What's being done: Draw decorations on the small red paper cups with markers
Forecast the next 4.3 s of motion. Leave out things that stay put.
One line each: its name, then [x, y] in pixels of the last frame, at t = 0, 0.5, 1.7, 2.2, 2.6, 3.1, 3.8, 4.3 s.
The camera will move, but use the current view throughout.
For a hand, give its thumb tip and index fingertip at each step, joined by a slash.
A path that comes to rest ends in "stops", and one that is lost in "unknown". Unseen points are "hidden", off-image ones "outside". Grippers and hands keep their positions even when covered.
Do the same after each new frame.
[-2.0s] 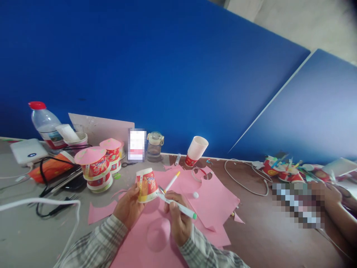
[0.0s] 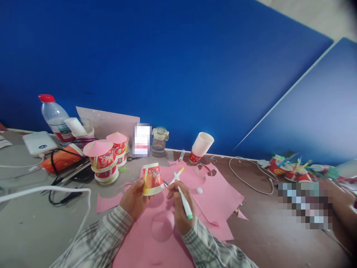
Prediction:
white marker with green end: [185, 202] [176, 199] [171, 205] [170, 207] [178, 206] [182, 200] stops
left hand: [144, 181]/[147, 174] [145, 182]/[152, 174] [146, 181]/[158, 179] [146, 181]/[159, 181] [147, 181]/[154, 177] stops
right hand: [178, 193]/[174, 184] [168, 195]/[168, 186] [170, 197]/[162, 194] [167, 199]/[160, 196] [172, 199]/[168, 194] [174, 198]/[169, 195] [171, 197]/[167, 199] [170, 196]/[166, 198]

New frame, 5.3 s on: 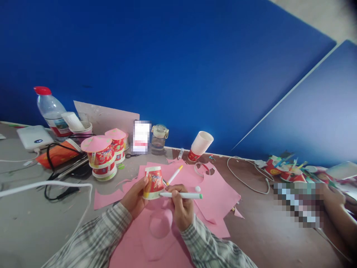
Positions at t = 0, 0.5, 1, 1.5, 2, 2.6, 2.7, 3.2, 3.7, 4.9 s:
small red paper cup: [154, 182] [154, 183] [154, 183] [154, 183] [154, 183] [154, 184] [154, 184] [154, 183] [153, 183] [161, 177]
white marker with green end: [182, 195] [182, 194] [181, 194] [182, 193] [182, 193] [185, 192] [185, 193] [189, 192] [173, 200] [172, 201]
left hand: [148, 178]/[155, 176] [148, 179]/[154, 176] [148, 179]/[154, 176] [148, 179]/[155, 177] [147, 179]/[155, 177] [146, 179]/[155, 176] [146, 178]/[155, 176] [146, 178]/[153, 176] [146, 179]/[152, 175] [154, 188]/[162, 177]
right hand: [174, 191]/[168, 193] [175, 190]/[169, 192] [174, 190]/[169, 193] [176, 189]/[170, 193] [176, 188]/[171, 194] [180, 187]/[173, 192] [180, 187]/[173, 193] [183, 185]/[176, 180] [166, 197]/[165, 185] [168, 191]/[164, 185]

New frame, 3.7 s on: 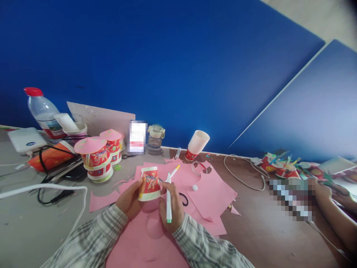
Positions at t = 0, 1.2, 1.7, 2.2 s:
small red paper cup: [150, 184] [157, 178] stops
left hand: [142, 179]/[149, 175] [150, 189]/[159, 177] [154, 193]/[158, 178] [153, 194]/[157, 175]

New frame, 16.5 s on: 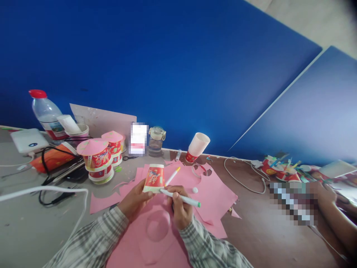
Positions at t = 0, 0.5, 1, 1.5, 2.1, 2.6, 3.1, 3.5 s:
right hand: [176, 193]/[168, 192] [177, 191]/[169, 190] [178, 188]/[170, 188] [178, 188]/[170, 189] [178, 189]/[170, 189] [179, 189]/[170, 189] [179, 189]/[170, 190] [182, 187]/[173, 185]

